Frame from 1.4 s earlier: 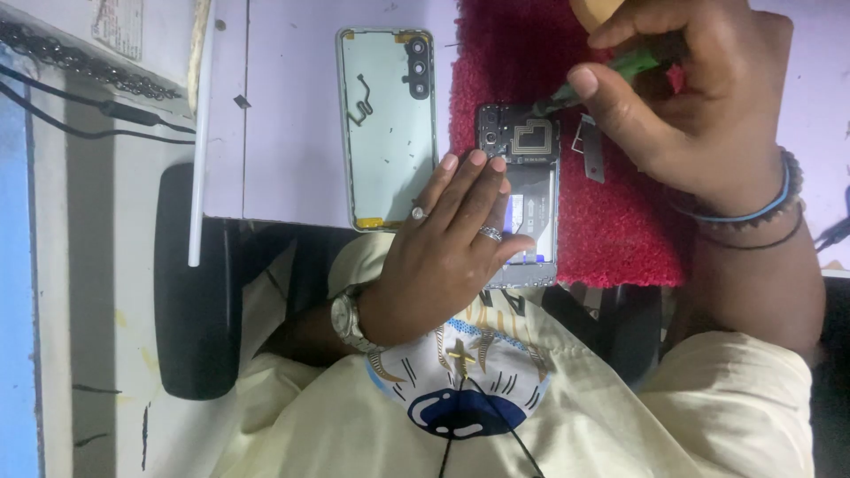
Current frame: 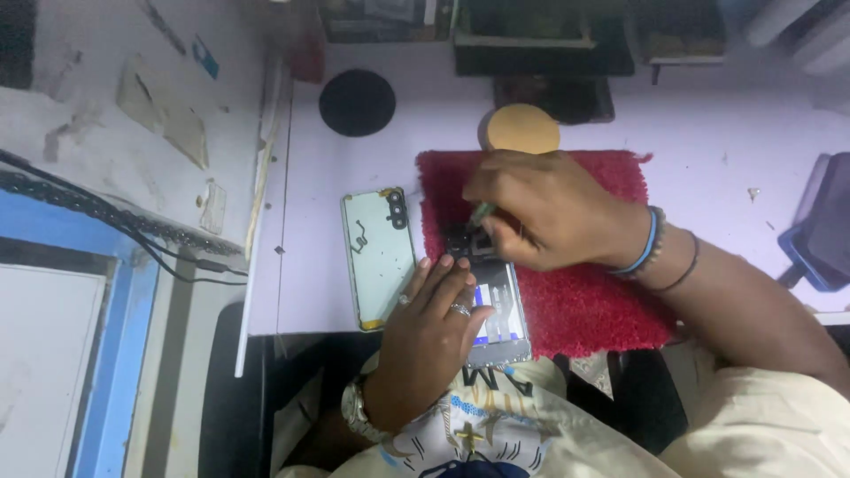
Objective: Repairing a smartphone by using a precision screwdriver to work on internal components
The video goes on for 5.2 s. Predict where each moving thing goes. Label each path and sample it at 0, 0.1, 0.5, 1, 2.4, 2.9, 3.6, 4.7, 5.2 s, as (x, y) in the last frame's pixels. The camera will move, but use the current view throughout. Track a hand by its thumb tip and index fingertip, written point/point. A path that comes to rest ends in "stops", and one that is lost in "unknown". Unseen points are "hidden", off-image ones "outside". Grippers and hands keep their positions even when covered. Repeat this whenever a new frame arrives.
green precision screwdriver: (483, 211) (487, 210) (501, 205) (498, 213) (511, 193) (510, 194) (513, 193) (506, 186) (503, 185)
left hand: (494, 317)/(472, 279) (493, 314)/(472, 277) (501, 315)/(477, 278) (503, 314)/(478, 278) (498, 320)/(476, 279) (498, 318)/(475, 280) (494, 312)/(474, 284) (540, 392)/(505, 300) (537, 373)/(506, 303)
right hand: (477, 226)/(476, 195) (483, 222)/(487, 201) (492, 214)/(491, 190) (499, 221)/(490, 207) (497, 193)/(506, 173) (495, 192)/(506, 174) (500, 189)/(512, 173) (495, 172)/(513, 160) (494, 164)/(516, 159)

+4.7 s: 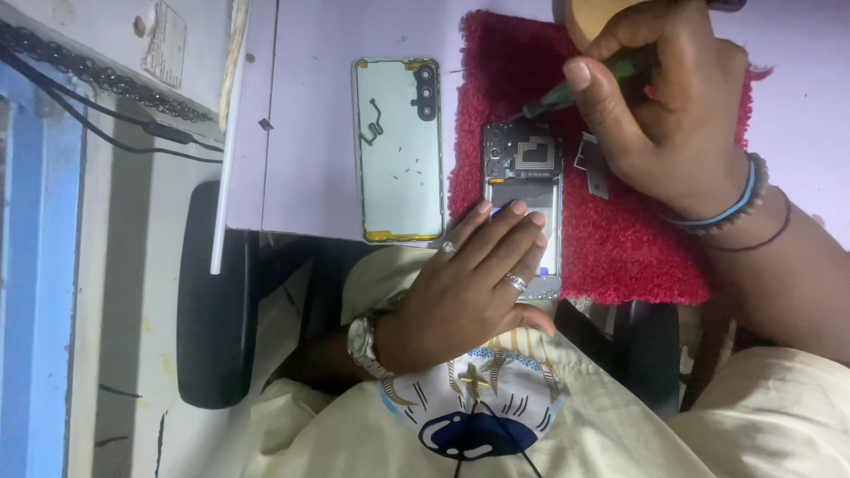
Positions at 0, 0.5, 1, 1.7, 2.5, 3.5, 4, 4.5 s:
green precision screwdriver: (584, 86) (579, 84) (566, 86) (553, 90) (559, 88) (556, 97) (588, 85) hidden
left hand: (560, 338)/(541, 235) (558, 317)/(542, 238) (560, 319)/(539, 240) (558, 320)/(542, 235) stops
right hand: (578, 63)/(604, 48) (574, 50)/(609, 46) (555, 99)/(578, 46) (539, 122)/(525, 71) (544, 98)/(543, 56) (556, 100)/(559, 62) (604, 92)/(579, 61) (501, 119)/(495, 114)

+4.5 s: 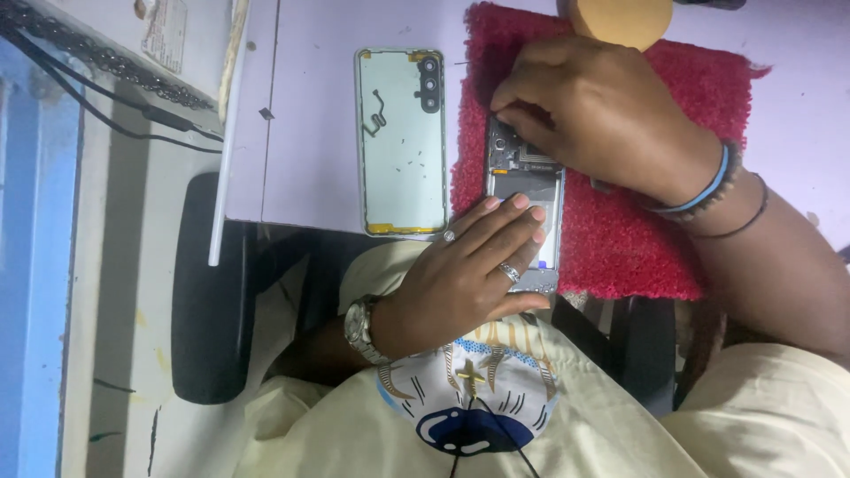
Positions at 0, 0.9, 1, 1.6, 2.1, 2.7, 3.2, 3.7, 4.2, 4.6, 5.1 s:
green precision screwdriver: hidden hidden hidden (590, 95) (579, 76) (573, 98) (596, 67) (589, 80) (585, 82) (574, 96) (560, 114)
right hand: (503, 110)/(498, 105) (508, 107)/(520, 107) (500, 128)/(503, 118) (599, 54)/(669, 46) (597, 28)/(653, 37) (573, 59)/(592, 66) (542, 94)/(606, 52) (576, 89)/(598, 64) (576, 94)/(576, 47) unknown

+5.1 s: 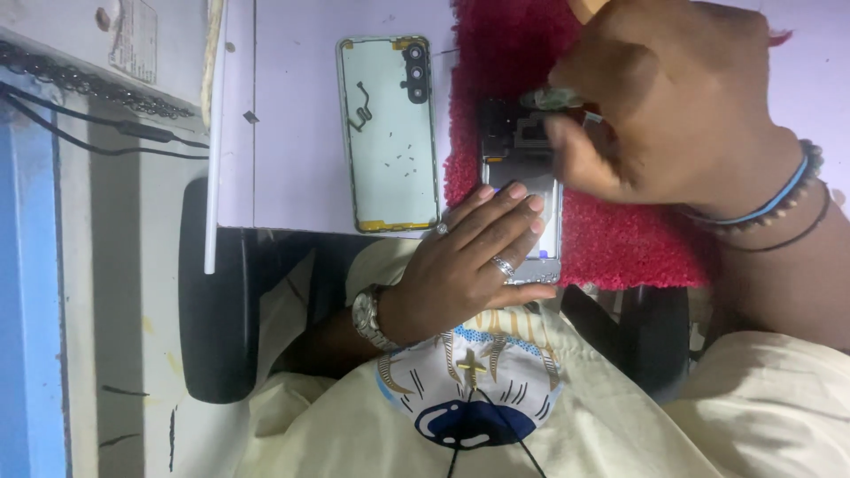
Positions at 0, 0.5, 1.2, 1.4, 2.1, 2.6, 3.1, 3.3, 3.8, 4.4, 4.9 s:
green precision screwdriver: (558, 98) (564, 78) hidden hidden hidden hidden (627, 61) (617, 61) (613, 55) (628, 77) (649, 56)
right hand: (536, 110)/(566, 87) (554, 98)/(562, 43) (548, 97)/(535, 81) (512, 93)/(518, 90) (534, 93)/(535, 95) (434, 153)/(424, 134) outside/(612, 25) (616, 6)/(614, 24) (580, 12)/(598, 35) (593, 73)/(603, 66) (591, 83)/(612, 15)

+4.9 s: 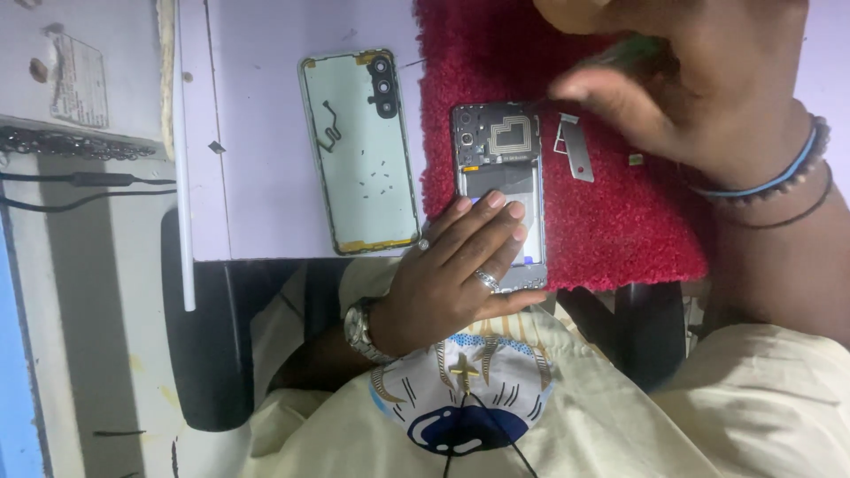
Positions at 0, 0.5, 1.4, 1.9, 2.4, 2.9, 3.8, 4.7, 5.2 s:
green precision screwdriver: (614, 57) (607, 63) (605, 68) hidden hidden hidden hidden hidden (637, 66)
right hand: (556, 89)/(574, 15) (564, 97)/(570, 21) (571, 61)/(580, 73) (582, 75)/(562, 60) (534, 107)/(536, 105) (530, 103)/(543, 98) (432, 145)/(432, 133) unknown

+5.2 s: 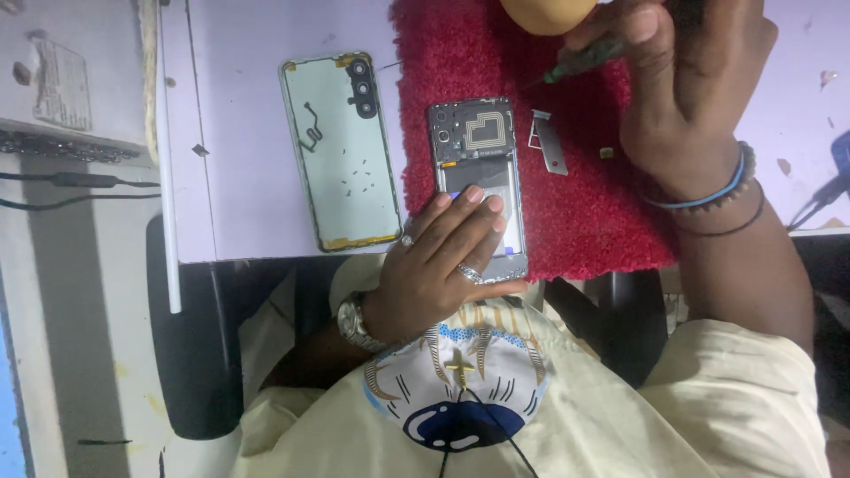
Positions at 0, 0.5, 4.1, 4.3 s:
right hand: (649, 13)/outside (646, 5)/outside (691, 14)/outside (553, 87)/(537, 73)

